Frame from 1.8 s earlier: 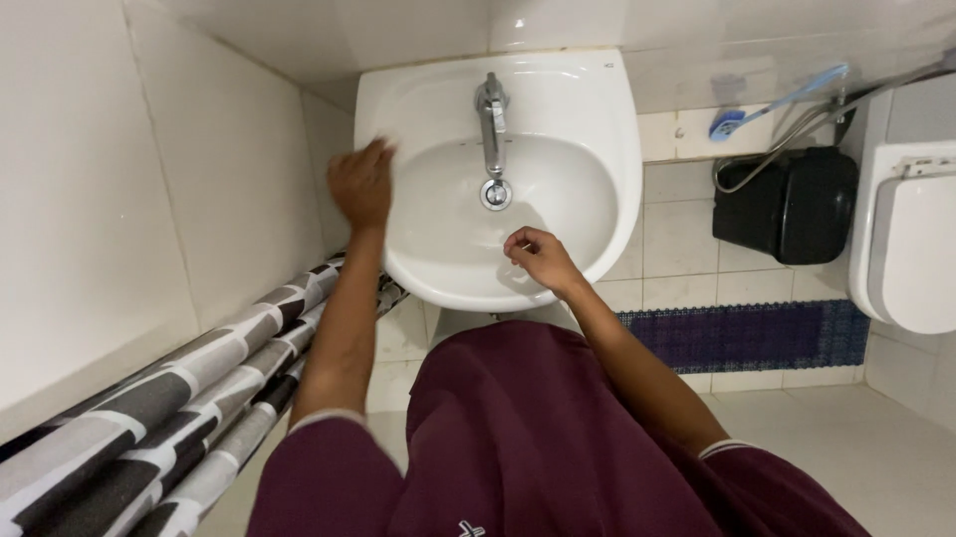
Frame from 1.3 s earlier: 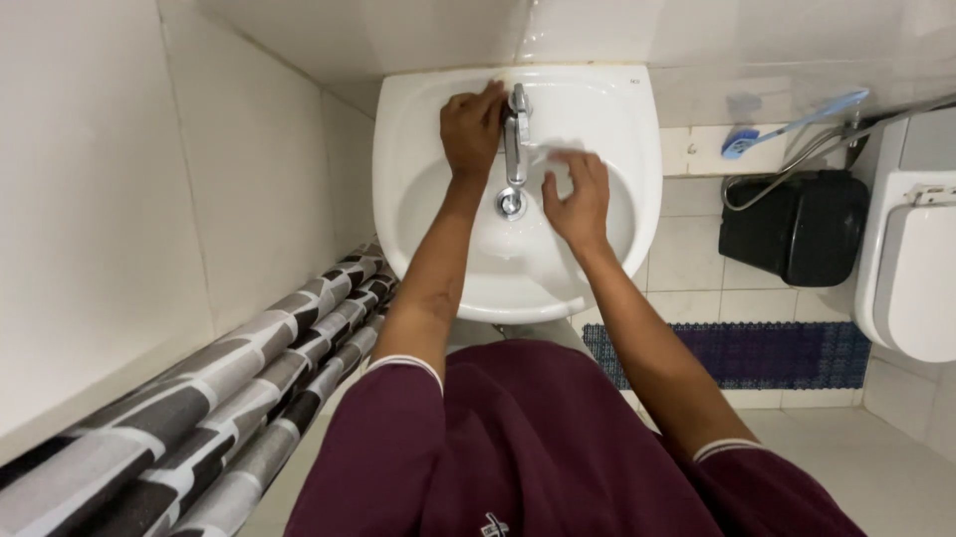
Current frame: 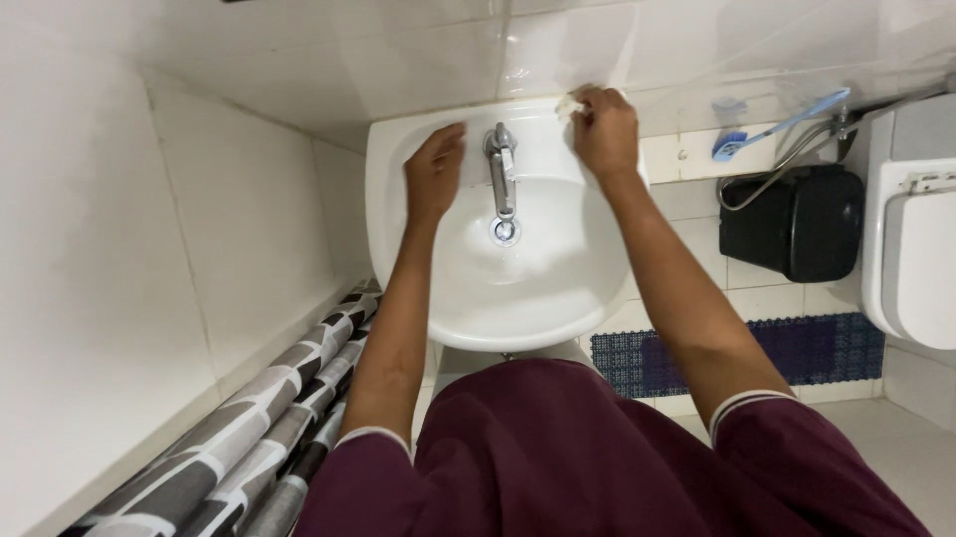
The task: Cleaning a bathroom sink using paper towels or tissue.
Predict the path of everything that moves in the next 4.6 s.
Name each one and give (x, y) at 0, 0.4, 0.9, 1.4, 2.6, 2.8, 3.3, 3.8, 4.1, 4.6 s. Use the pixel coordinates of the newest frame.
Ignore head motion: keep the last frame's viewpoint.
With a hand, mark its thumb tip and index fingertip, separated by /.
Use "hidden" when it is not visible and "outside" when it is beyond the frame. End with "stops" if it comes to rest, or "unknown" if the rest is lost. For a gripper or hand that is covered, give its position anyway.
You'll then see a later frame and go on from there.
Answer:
small crumpled white tissue: (568, 106) (563, 112) (558, 120) (603, 120) (487, 120) (485, 119) (475, 147) hidden hidden hidden
left hand: (468, 140)/(470, 125) (449, 162)/(448, 142) (438, 176)/(439, 163) (441, 179)/(442, 165) (483, 147)/(486, 116) (482, 140)/(485, 120) (463, 152)/(471, 141) (474, 141)/(479, 128) (413, 186)/(414, 176) (472, 312)/(475, 311)
right hand: (571, 114)/(572, 99) (535, 135)/(517, 122) (550, 127)/(549, 113) (594, 131)/(591, 125) (511, 116)/(498, 116) (511, 114)/(496, 114) (582, 202)/(578, 199) (568, 270)/(566, 262) (531, 292)/(531, 281) (542, 287)/(539, 277)

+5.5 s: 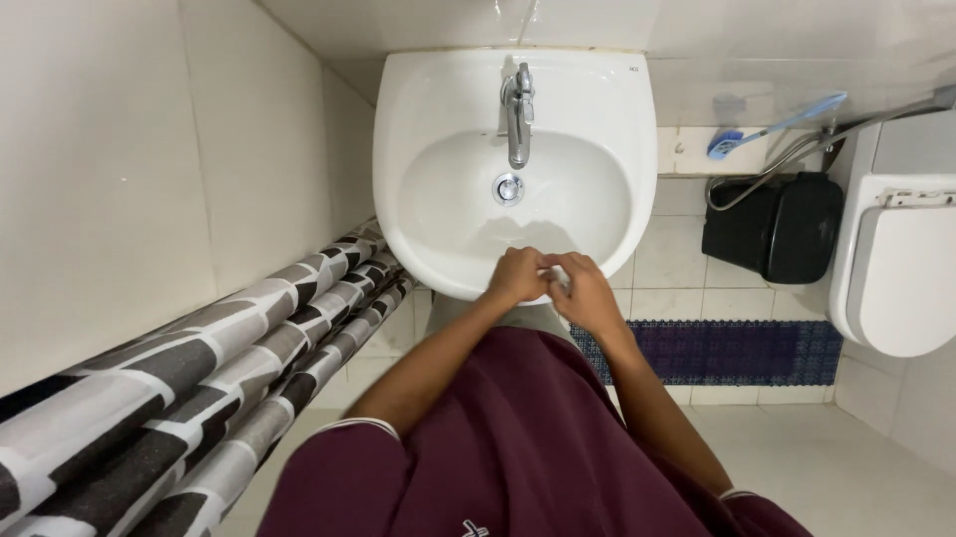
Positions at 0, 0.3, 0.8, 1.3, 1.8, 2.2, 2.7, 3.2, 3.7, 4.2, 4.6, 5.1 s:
small crumpled white tissue: hidden (564, 260) (593, 291) (635, 257) (638, 247) (640, 239) (635, 233) (637, 221) (662, 96) (657, 159) (658, 68) (662, 187)
left hand: (545, 280)/(538, 272) (563, 253)/(561, 249) (525, 266)/(528, 245) (474, 262)/(469, 263) (475, 254)/(469, 259) (492, 263)/(490, 266) (502, 269)/(499, 281) (498, 268)/(492, 277) (492, 266)/(487, 275) (495, 266)/(493, 274) stops
right hand: (550, 281)/(545, 264) (559, 268)/(563, 241) (582, 283)/(586, 272) (628, 263)/(632, 257) (639, 236)/(627, 222) (640, 240)/(635, 227) (638, 229)/(629, 221) (640, 222)/(636, 206) (662, 106)/(662, 89) (661, 160)/(655, 150) (662, 72)/(658, 54) (663, 189)/(659, 172)

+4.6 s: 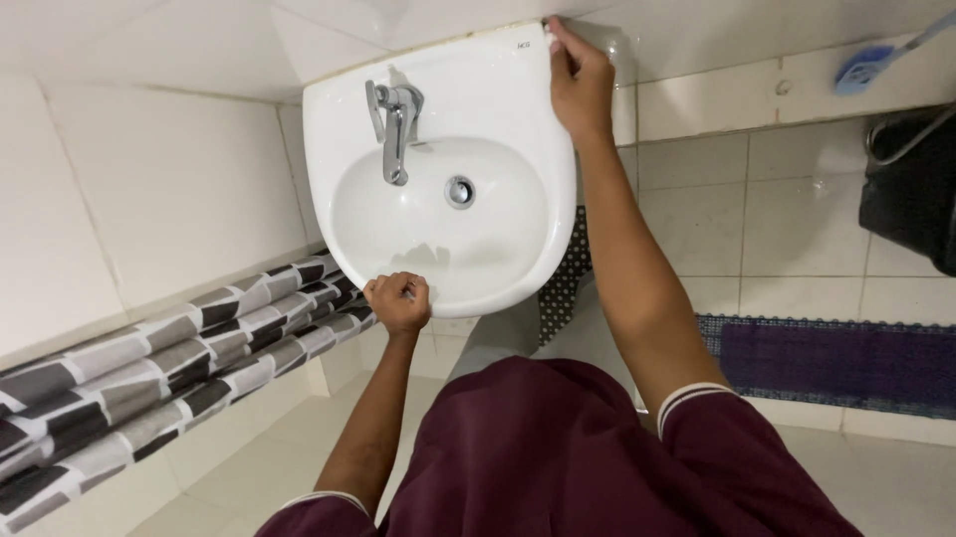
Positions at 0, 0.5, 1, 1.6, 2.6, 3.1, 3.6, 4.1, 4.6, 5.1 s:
small crumpled white tissue: (550, 36) (583, 181) (529, 301) (467, 323) (423, 283) (408, 291) (393, 297) (375, 304) (368, 299) (371, 294)
left hand: (419, 278)/(417, 285) (416, 282)/(416, 288) (434, 341)/(430, 342) (471, 318)/(498, 319) (420, 290)/(418, 276) (393, 289)/(408, 276) (396, 298)/(411, 289) (387, 304)/(399, 295) (375, 304)/(371, 294) (374, 300)/(370, 292)
right hand: (552, 40)/(547, 18) (579, 185)/(583, 162) (514, 310)/(543, 288) (459, 328)/(473, 318) (401, 336)/(402, 330) (365, 349)/(365, 336) (374, 327)/(371, 314) (370, 312)/(368, 303) (372, 305)/(368, 297) (385, 290)/(391, 279)

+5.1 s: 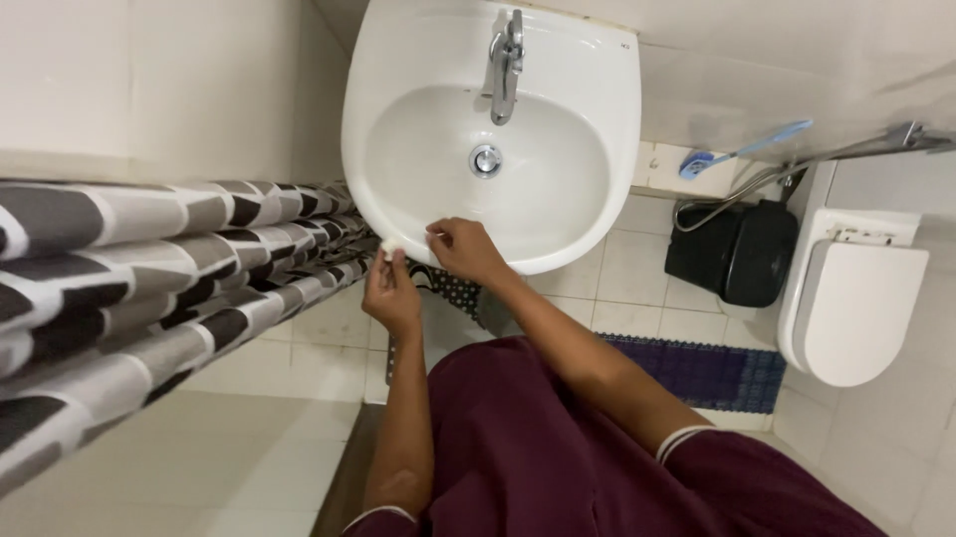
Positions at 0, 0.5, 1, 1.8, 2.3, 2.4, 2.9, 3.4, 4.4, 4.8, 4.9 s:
small crumpled white tissue: (390, 246) (348, 186) (352, 117) (376, 5) (417, 112) (424, 130) (455, 208) (436, 168) (389, 64) (389, 58) (387, 57)
left hand: (398, 252)/(383, 245) (351, 186)/(341, 182) (353, 112)/(347, 105) (417, 42)/(418, 32) (394, 198)/(389, 197) (403, 211)/(398, 209) (440, 228)/(441, 220) (373, 147)/(370, 135) (385, 77)/(370, 70) (386, 75)/(379, 67) (384, 75)/(379, 66)
right hand: (427, 239)/(429, 230) (444, 235)/(444, 220) (470, 236)/(474, 230) (469, 233)/(474, 233) (466, 239)/(469, 235) (468, 232)/(469, 227) (453, 216)/(445, 202) (429, 160)/(430, 157) (412, 56)/(413, 50) (391, 71)/(388, 39) (387, 75)/(381, 38)

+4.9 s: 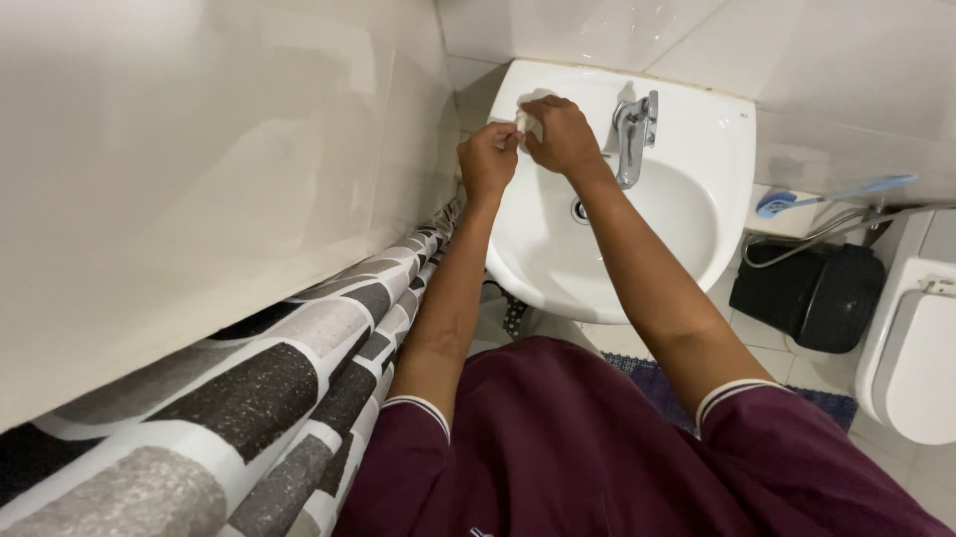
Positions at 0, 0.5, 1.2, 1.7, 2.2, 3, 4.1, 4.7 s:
small crumpled white tissue: (524, 121) (540, 99) (561, 68) hidden hidden (502, 154) hidden hidden
left hand: (517, 135)/(514, 127) (501, 151)/(497, 141) (499, 160)/(499, 150) (500, 159)/(500, 149) (501, 163)/(500, 153) (486, 154)/(487, 148) (501, 156)/(488, 147) (505, 154)/(491, 144)
right hand: (524, 137)/(522, 106) (551, 102)/(546, 92) (576, 109)/(558, 69) (563, 99)/(551, 63) (564, 121)/(555, 86) (509, 175)/(499, 153) (583, 190)/(583, 183) (629, 271)/(627, 271)

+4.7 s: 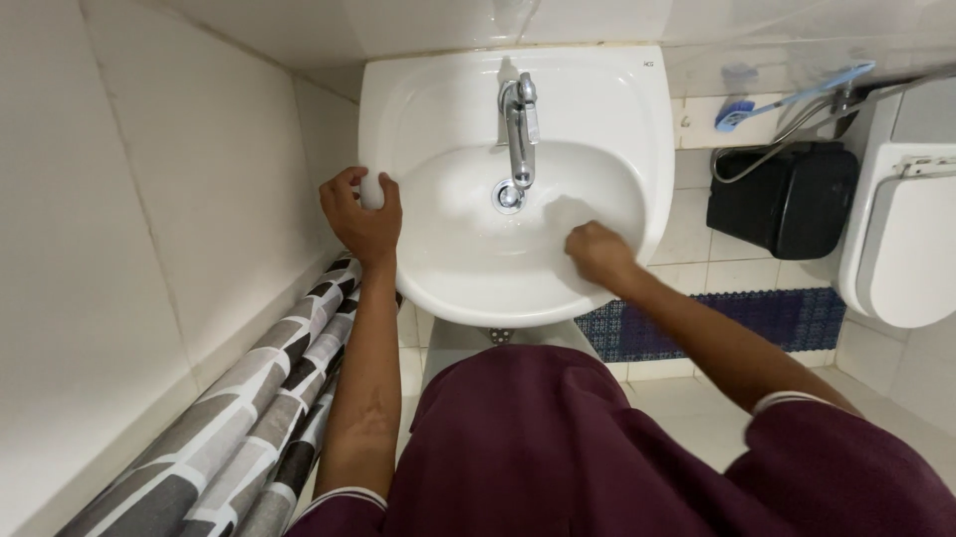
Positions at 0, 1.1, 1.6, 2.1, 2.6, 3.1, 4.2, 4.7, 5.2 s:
small crumpled white tissue: hidden hidden hidden (638, 184) hidden hidden hidden (635, 91) (641, 124)
right hand: (567, 253)/(566, 253) (639, 223)/(621, 215) (541, 316)/(531, 305) (655, 204)/(636, 189) (601, 85)/(594, 67) (569, 82)/(561, 74) (569, 98)/(560, 86) (621, 120)/(616, 103) (626, 152)/(622, 143)

